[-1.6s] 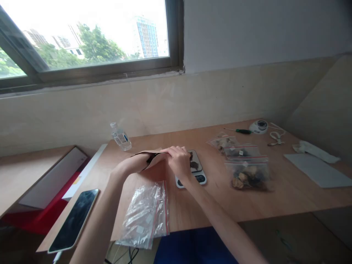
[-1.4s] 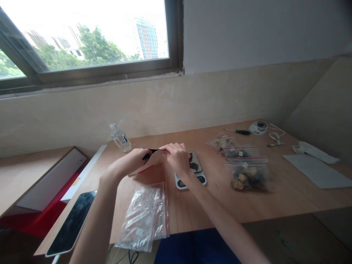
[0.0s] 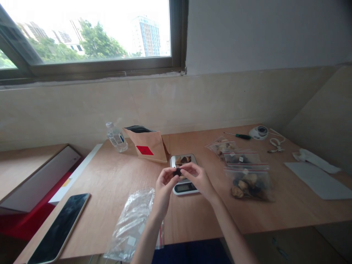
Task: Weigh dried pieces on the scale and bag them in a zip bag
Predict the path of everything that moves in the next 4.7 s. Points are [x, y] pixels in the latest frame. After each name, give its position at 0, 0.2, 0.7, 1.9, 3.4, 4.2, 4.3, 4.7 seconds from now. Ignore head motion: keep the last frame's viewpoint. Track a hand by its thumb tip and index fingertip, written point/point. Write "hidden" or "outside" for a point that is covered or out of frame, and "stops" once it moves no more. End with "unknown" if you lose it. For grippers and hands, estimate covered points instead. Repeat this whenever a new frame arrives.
dark round dried slice: [178, 172] [187, 168] [209, 174] [211, 187] [210, 188] [211, 188] [211, 187] [221, 192]
small brown dried piece: hidden [179, 177] [184, 173] [181, 168] hidden hidden hidden hidden
small dark dried piece: hidden hidden hidden hidden hidden [191, 165] [202, 166] [214, 188]
left hand: [179, 175]/[175, 171] [183, 178]/[180, 174] [184, 179]/[188, 176] [178, 178]/[184, 173] [188, 171]/[189, 170] [191, 167]/[191, 165] [199, 168]/[198, 167] [209, 174]/[211, 172]
right hand: [182, 170]/[180, 169] [193, 166]/[193, 165] [214, 173]/[214, 174] [215, 186]/[214, 186] [216, 186]/[214, 186] [215, 186]/[214, 186] [216, 186]/[214, 186] [226, 186]/[224, 188]

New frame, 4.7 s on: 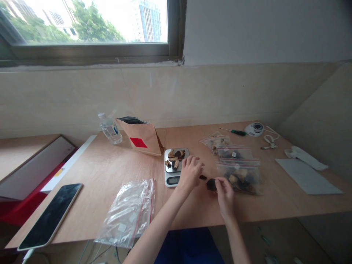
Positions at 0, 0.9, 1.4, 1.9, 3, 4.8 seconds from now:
clear zip bag: [126, 211] [126, 211] [126, 211] [128, 210] [135, 204] [141, 189]
dark round dried slice: [211, 185] [193, 158] [182, 161] stops
left hand: [201, 168]/[203, 165] [162, 177]/[169, 178] [137, 199]/[141, 198] [143, 203]/[141, 199] [141, 199]/[141, 194] [145, 178]/[147, 169]
right hand: [216, 179]/[215, 181] [197, 161]/[196, 161] [200, 171]/[195, 168] [205, 181]/[202, 178] [192, 167]/[189, 163] [184, 171]/[185, 158]

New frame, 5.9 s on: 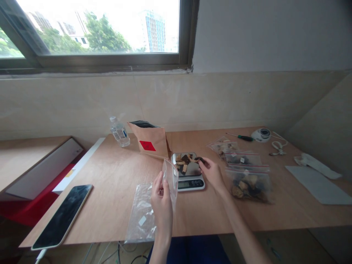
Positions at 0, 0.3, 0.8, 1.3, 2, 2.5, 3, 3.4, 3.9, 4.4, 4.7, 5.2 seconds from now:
dark round dried slice: [199, 160] [187, 165] [173, 175] [163, 181] [165, 184] [165, 185] [166, 185] [168, 184] [168, 187] [166, 190] [167, 189] hidden
dark dried strips: hidden hidden hidden hidden hidden [187, 166] [188, 159] [185, 156] [169, 179] [166, 179] stops
tan dried slice: hidden hidden hidden hidden hidden hidden [188, 170] [188, 170] [188, 170] [188, 169] [177, 168] [165, 189]
left hand: [166, 179]/[163, 172] [168, 180]/[164, 171] [167, 182]/[166, 175] [154, 180]/[154, 174] [156, 182]/[158, 175] [156, 182]/[158, 176] [157, 182]/[159, 176] [159, 180]/[160, 174] [157, 179]/[159, 173] [157, 179]/[158, 175] [158, 179]/[159, 174] [155, 180]/[156, 175]
right hand: [198, 161]/[197, 160] [184, 165]/[180, 167] [172, 175]/[166, 176] [178, 168]/[180, 160] [183, 170]/[178, 167] [187, 166]/[182, 162] [191, 160]/[190, 157] [187, 159]/[186, 155] [186, 161]/[182, 160] [187, 169]/[186, 166] [177, 171]/[176, 165] [193, 167]/[190, 167]

